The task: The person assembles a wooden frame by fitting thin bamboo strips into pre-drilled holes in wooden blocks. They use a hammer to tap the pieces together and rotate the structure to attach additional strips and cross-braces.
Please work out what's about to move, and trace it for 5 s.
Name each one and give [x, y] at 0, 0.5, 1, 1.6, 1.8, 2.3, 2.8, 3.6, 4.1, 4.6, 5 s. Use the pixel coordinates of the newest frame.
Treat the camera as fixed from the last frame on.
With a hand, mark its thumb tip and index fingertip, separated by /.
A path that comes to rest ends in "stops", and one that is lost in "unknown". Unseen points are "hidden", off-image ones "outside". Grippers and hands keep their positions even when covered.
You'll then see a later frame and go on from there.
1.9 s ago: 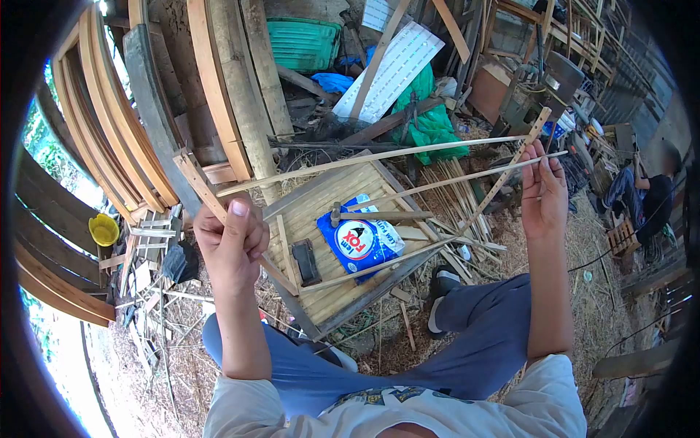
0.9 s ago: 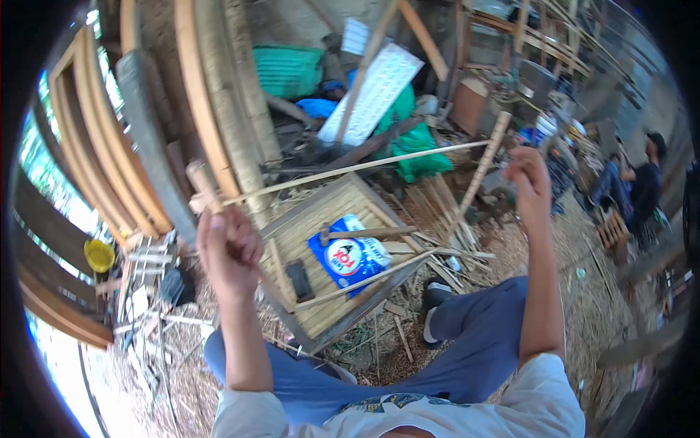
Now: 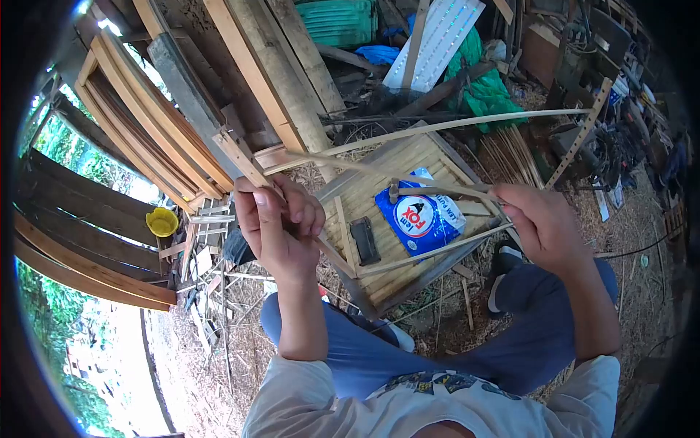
wooden frame with bamboo rungs: [432, 128] [420, 142] [413, 149] [423, 149] [425, 153] [426, 158] [425, 178] [435, 182] [471, 146] [512, 150] [482, 102]
thin bamboo strip: [399, 175] [429, 191] [418, 199] [427, 198] [427, 193] [429, 192] [427, 212] [427, 211] [542, 160] [595, 190] [571, 109]
left hand: [251, 192]/[275, 174] [256, 205]/[265, 196] [254, 213]/[264, 202] [256, 214]/[268, 198] [256, 218]/[266, 192] [255, 222]/[261, 189] [259, 240]/[265, 204] [245, 238]/[262, 203] [262, 209]/[279, 193] [277, 259]/[294, 225] [244, 351]/[326, 282]
right hand: [510, 207]/[497, 189] [507, 202]/[484, 185] [501, 203]/[479, 192] [500, 202]/[484, 185] [500, 195]/[485, 174] [493, 192]/[482, 169] [487, 207]/[480, 185] [476, 213]/[469, 201] [588, 202]/[583, 197] [602, 139]/[601, 139] [562, 21]/[568, 30]

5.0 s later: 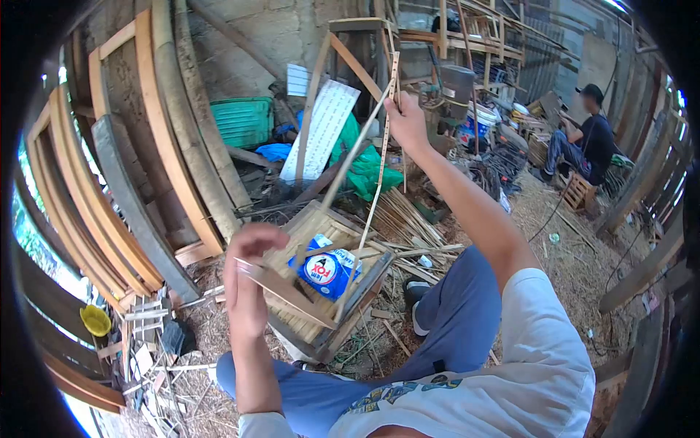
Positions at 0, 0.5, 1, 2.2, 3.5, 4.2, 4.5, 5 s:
wooden frame with bamboo rungs: [345, 170] [448, 176] [344, 94] [275, 166] [276, 206] [305, 234] [291, 245] [296, 242]
thin bamboo strip: [404, 153] [352, 139] hidden [271, 219] [258, 238] [272, 227] [271, 248] [278, 260]
left hand: [246, 255]/[275, 236] [337, 154]/[346, 162] [252, 171]/[261, 181] [230, 274]/[238, 272] [206, 287]/[215, 274] [210, 284]/[216, 272] [202, 289]/[203, 265] [208, 284]/[215, 278]
right hand: [388, 100]/[395, 104] [330, 120]/[334, 126] [434, 113]/[424, 113] [284, 217]/[278, 212] [273, 233]/[262, 230] [283, 226]/[275, 223] [279, 248]/[266, 240] [288, 266]/[275, 260]

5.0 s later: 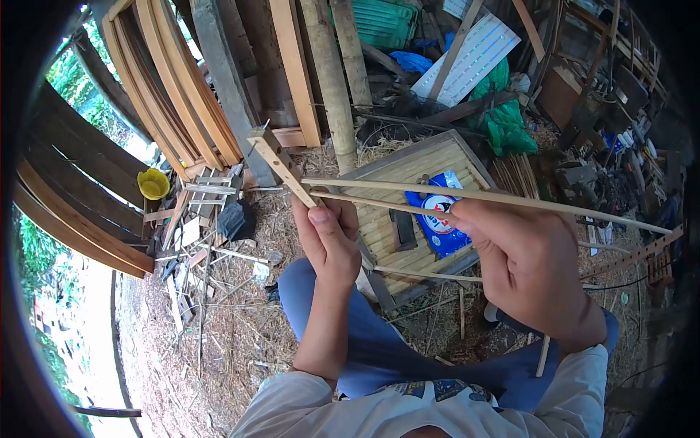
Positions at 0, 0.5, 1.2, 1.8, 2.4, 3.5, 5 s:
wooden frame with bamboo rungs: [487, 196] [490, 183] [446, 286] [453, 242] [457, 251] [442, 244] [524, 155]
thin bamboo strip: [465, 218] [473, 200] [529, 225] [623, 273] hidden hidden hidden
thin bamboo strip: [427, 309] [427, 309] [427, 309] [427, 309] [427, 309] [417, 297] [537, 211]
left hand: [316, 206]/[327, 195] [305, 201]/[335, 189] [268, 190]/[297, 195] [301, 195]/[322, 187] [314, 213]/[337, 200] [282, 226]/[306, 207] [352, 179]/[373, 187]
right hand: [474, 233]/[461, 217] [472, 205]/[465, 194] [500, 234]/[492, 227] [643, 269]/[644, 266] [450, 315]/[456, 304] [430, 304]/[434, 290] [544, 228]/[540, 208]

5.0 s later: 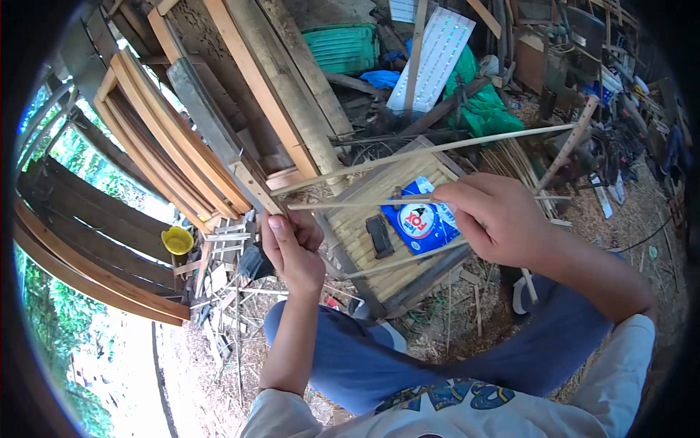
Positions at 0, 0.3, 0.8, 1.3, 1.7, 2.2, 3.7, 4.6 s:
wooden frame with bamboo rungs: [427, 150] [425, 160] [398, 159] [403, 165] [410, 165] [427, 170] [454, 158] [450, 153]
thin bamboo strip: [427, 201] [395, 169] [346, 153] [355, 154] [358, 151] [381, 146] [479, 153] [514, 123]
left hand: [269, 216]/[294, 217] [282, 207]/[308, 210] [283, 203]/[312, 201] [281, 206]/[308, 205] [283, 207]/[308, 203] [281, 210]/[287, 192] [277, 214]/[261, 202] [278, 215]/[263, 206]
right hand: [460, 214]/[444, 197] [449, 192]/[432, 176] [437, 182]/[418, 167] [434, 186]/[416, 173] [436, 182]/[416, 169] [428, 186]/[411, 164] [431, 191]/[416, 170] [526, 162]/[520, 144]

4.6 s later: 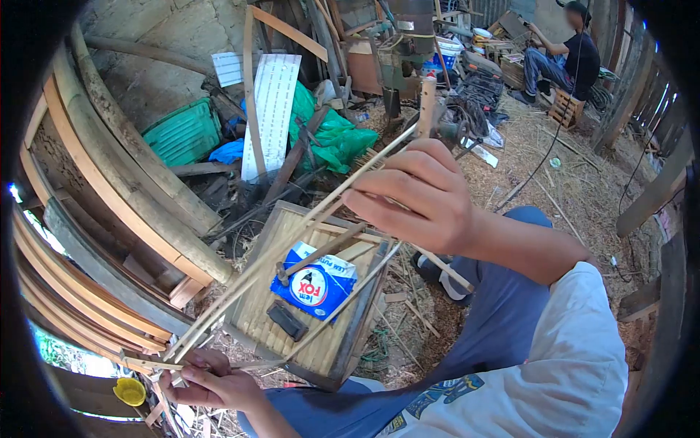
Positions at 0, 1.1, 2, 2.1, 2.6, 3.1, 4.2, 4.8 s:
wooden frame with bamboo rungs: [301, 224] [292, 215] [276, 205] stops
thin bamboo strip: [312, 228] [317, 203] [292, 199] [291, 199] [283, 213] stops
right hand: [374, 208]/[357, 198] [368, 200]/[354, 180] [341, 182]/[325, 167] [340, 179]/[327, 166] [363, 140]/[393, 104] [389, 118]/[376, 118] [385, 128]/[382, 126] [391, 120]/[382, 125]

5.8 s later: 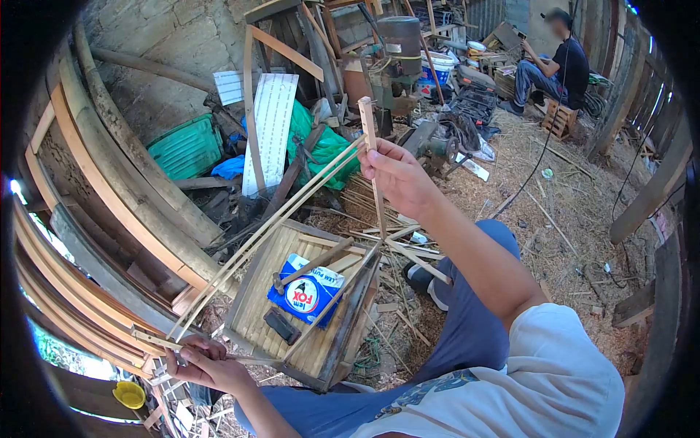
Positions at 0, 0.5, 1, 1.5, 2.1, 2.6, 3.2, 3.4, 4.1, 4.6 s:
wooden frame with bamboo rungs: [266, 224] [266, 224] [238, 245] [233, 262] [231, 256] [204, 278] [192, 293] [193, 296] stops
thin bamboo strip: [273, 228] [274, 227] [244, 250] [239, 266] [236, 261] [211, 284] [199, 300] [200, 303] stops
wooden-handled hammer: [311, 265] [311, 265] [311, 265] [311, 265] [306, 268] [302, 261] [164, 312] [144, 327] [145, 340] [135, 356]
left hand: [179, 352]/[169, 345] [180, 350]/[170, 343] [165, 345]/[166, 330] [162, 350]/[196, 361] [165, 345]/[196, 355] [175, 349]/[191, 352] stops
right hand: [371, 153]/[361, 149] [371, 153]/[362, 152] [363, 151]/[360, 154] [360, 151]/[354, 155] [318, 269]/[314, 262] [312, 272]/[305, 264] [125, 341]/[126, 346] [103, 357]/[110, 359] [96, 376]/[107, 378] [98, 386]/[106, 392]

